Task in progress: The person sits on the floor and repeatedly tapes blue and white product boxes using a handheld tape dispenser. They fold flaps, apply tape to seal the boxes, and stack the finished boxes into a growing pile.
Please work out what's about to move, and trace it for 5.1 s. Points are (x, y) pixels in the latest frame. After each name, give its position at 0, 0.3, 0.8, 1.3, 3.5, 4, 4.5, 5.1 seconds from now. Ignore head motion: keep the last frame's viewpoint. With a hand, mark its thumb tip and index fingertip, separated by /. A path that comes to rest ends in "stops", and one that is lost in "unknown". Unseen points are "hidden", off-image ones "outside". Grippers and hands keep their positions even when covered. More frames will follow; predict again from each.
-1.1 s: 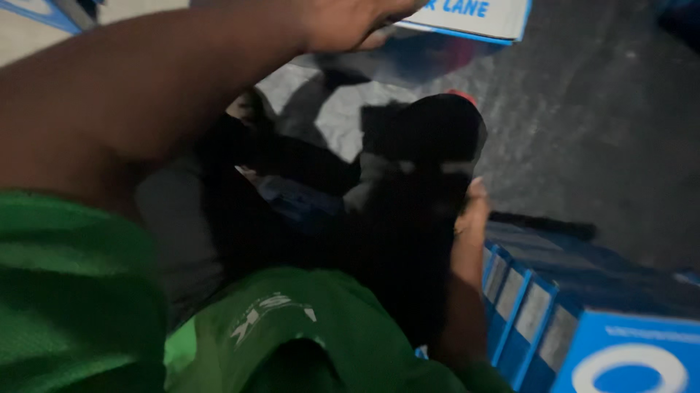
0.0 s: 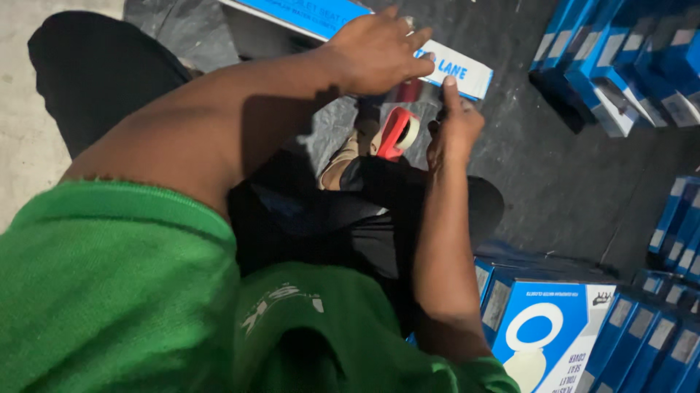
blue and white toilet seat cover box: (345, 38) (345, 35) (342, 31) (345, 33) hidden hidden (399, 38) (371, 30)
right hand: (452, 81)/(447, 103) (447, 84)/(482, 96) (421, 90)/(475, 64) (465, 60)/(476, 59) (386, 172)/(384, 170) (385, 171)/(379, 168) (501, 171)/(493, 172) (388, 34)/(382, 52)

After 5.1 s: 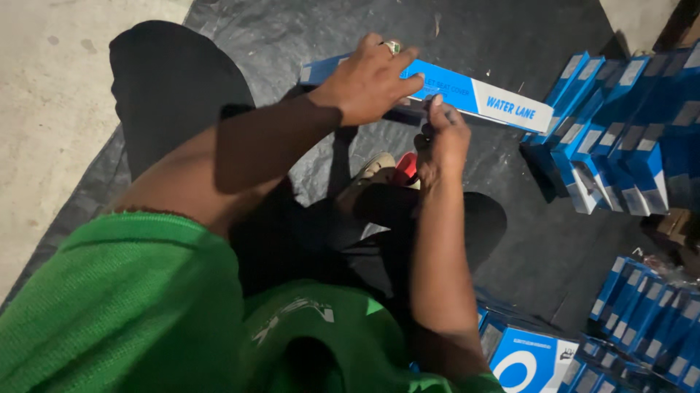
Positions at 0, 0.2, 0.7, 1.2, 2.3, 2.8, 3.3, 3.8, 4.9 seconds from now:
blue and white toilet seat cover box: (429, 90) (428, 92) (426, 95) (428, 94) (414, 77) (417, 95) (446, 150) outside outside
left hand: (404, 99)/(415, 82) (407, 100)/(416, 82) (401, 95)/(412, 85) (405, 102)/(418, 83) (408, 92)/(424, 68) outside (389, 43)/(373, 33) (577, 294)/(584, 269) (506, 249)/(497, 230)
right hand: (439, 95)/(429, 107) (434, 93)/(428, 109) (434, 103)/(426, 111) (425, 102)/(433, 109) (452, 49)/(474, 56) (479, 117)/(475, 132) (514, 223)/(504, 207) outside outside/(470, 389)

